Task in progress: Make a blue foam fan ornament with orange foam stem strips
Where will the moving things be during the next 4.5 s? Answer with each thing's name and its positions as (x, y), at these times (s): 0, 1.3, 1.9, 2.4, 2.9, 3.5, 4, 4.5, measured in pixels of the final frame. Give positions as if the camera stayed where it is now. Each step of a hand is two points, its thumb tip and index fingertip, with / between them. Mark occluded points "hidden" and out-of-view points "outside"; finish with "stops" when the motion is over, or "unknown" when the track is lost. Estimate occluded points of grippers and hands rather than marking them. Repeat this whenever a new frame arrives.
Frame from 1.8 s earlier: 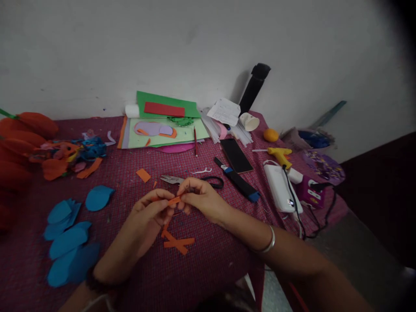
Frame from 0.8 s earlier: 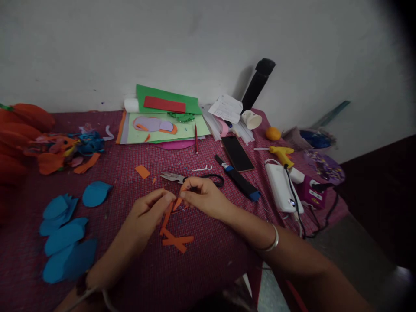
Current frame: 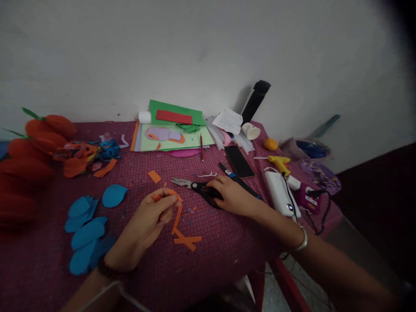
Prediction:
black-handled scissors: (200, 188) (178, 209) (183, 206) stops
small orange foam piece: (174, 196) (133, 198) (134, 199) (135, 199) (140, 198) (144, 200) (141, 198) (141, 199)
left hand: (179, 197)/(176, 200) (147, 195)/(147, 201) (154, 200)/(149, 202) (153, 198)/(145, 204) (151, 198)/(147, 204) (157, 198)/(157, 203) stops
right hand: (215, 198)/(207, 189) (185, 224)/(171, 209) (196, 219)/(178, 200) stops

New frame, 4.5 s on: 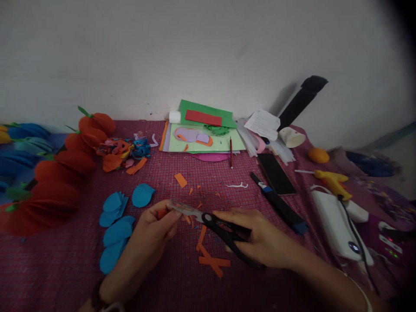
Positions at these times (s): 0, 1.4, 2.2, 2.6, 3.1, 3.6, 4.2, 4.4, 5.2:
black-handled scissors: (214, 222) (220, 201) (225, 199) stops
small orange foam piece: (169, 207) (193, 220) (196, 220) (193, 220) (190, 221) (192, 224) (183, 184) (192, 146) (195, 147)
small orange foam piece: hidden hidden hidden hidden hidden hidden (159, 221) (166, 215) (189, 214)
left hand: (185, 209)/(184, 215) (189, 223)/(187, 218) (187, 222)/(187, 219) (195, 226)/(193, 221) (192, 225)/(192, 223) (191, 212)/(181, 235) (168, 202)/(172, 204) (160, 202)/(174, 198) (177, 200)/(205, 206)
right hand: (229, 239)/(209, 216) (228, 213)/(220, 210) (197, 224)/(197, 233) (198, 223)/(200, 229) (197, 228)/(200, 235) (195, 227)/(200, 228) (187, 187)/(190, 189) (193, 151)/(195, 154) (192, 224)/(190, 216)

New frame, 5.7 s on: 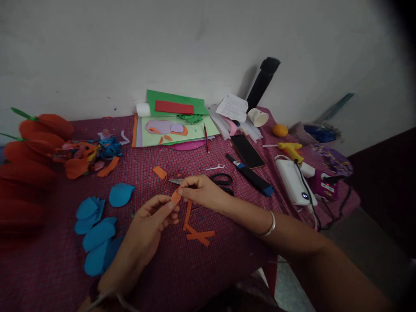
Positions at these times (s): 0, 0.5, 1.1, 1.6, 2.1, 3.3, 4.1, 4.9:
small orange foam piece: (176, 196) (176, 199) (173, 200) (176, 203) (172, 205) (171, 202) (168, 201) (148, 195)
left hand: (177, 202)/(173, 202) (175, 202)/(169, 200) (174, 204)/(172, 200) (171, 203)/(173, 206) (170, 198)/(170, 202) (162, 199)/(161, 208) (168, 198)/(164, 203) (155, 194)/(150, 198)
right hand: (177, 191)/(181, 197) (175, 197)/(179, 199) (173, 204)/(178, 203) (180, 200)/(175, 202) (176, 203)/(180, 204) (176, 196)/(181, 203) (214, 192)/(208, 185) (215, 221)/(193, 183)

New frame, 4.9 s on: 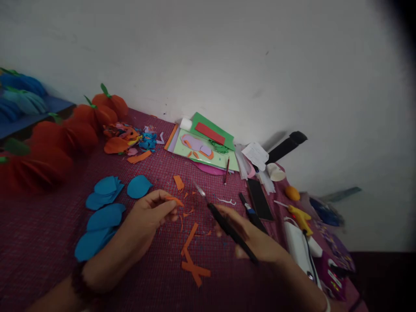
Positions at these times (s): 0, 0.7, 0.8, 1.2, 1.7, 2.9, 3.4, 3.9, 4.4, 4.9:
black-handled scissors: (221, 219) (201, 222) (200, 223) (199, 224) (199, 225) (203, 228) (203, 228) (203, 229) (211, 220) (213, 220)
small orange foam piece: (175, 200) (171, 199) (170, 200) (167, 197) (166, 196) (169, 200) (170, 201) (172, 205) (180, 207) (193, 222)
left hand: (183, 203)/(174, 203) (177, 200)/(169, 201) (176, 198)/(168, 200) (172, 196)/(166, 200) (172, 196)/(165, 200) (172, 195)/(169, 201) (173, 195)/(168, 203) (176, 199)/(170, 206) (180, 203)/(177, 208) (189, 220)/(186, 219)
right hand: (229, 258)/(212, 207) (213, 239)/(194, 218) (210, 242)/(193, 219) (202, 243)/(191, 220) (199, 241)/(191, 219) (203, 247)/(194, 224) (204, 247)/(194, 225) (206, 250)/(195, 225) (220, 234)/(207, 218) (207, 222)/(193, 229)

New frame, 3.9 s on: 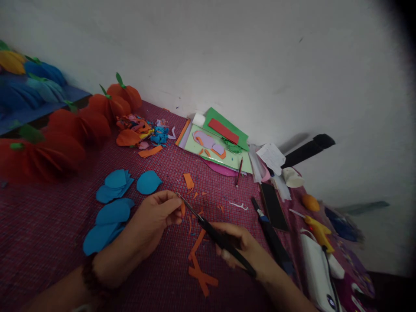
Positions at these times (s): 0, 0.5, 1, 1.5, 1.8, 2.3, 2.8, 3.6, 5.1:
black-handled scissors: (212, 232) (219, 224) (223, 224) (229, 224) stops
small orange foam piece: (182, 206) (191, 210) (206, 230) (204, 227) (201, 231) (202, 218) (216, 156) (209, 150) (225, 151)
left hand: (187, 200)/(180, 207) (191, 205)/(187, 210) (201, 226)/(198, 226) (203, 228)/(198, 230) (203, 225)/(202, 227) (197, 213)/(192, 221) (190, 207)/(177, 227) (205, 150)/(200, 150) (223, 154)/(218, 157)
right hand: (216, 259)/(205, 229) (231, 241)/(217, 223) (222, 231)/(204, 236) (206, 234)/(199, 243) (204, 234)/(206, 244) (213, 220)/(207, 222) (220, 157)/(220, 162) (212, 162)/(209, 149) (226, 153)/(221, 155)

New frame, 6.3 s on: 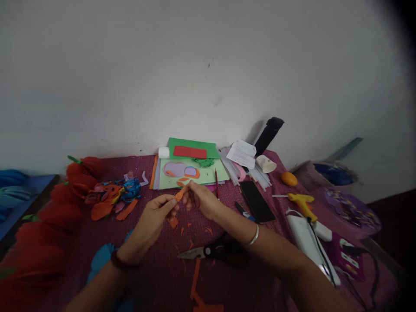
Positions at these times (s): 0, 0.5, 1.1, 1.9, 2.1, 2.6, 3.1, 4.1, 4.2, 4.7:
small orange foam piece: (179, 196) (200, 181) (202, 184) (189, 183) (185, 185) (188, 180) stops
left hand: (179, 200)/(178, 204) (165, 192)/(161, 197) (166, 180)/(163, 186) (178, 184)/(184, 186) (175, 187)/(181, 187) (169, 187)/(175, 187) (158, 174)/(165, 172) (181, 180)/(178, 180) (179, 179)/(176, 179) (184, 175)/(184, 178)
right hand: (187, 183)/(182, 195) (203, 178)/(206, 182) (208, 188)/(204, 188) (193, 184)/(187, 178) (188, 185)/(180, 180) (194, 185)/(184, 180) (205, 197)/(193, 193) (209, 207)/(200, 206) stops

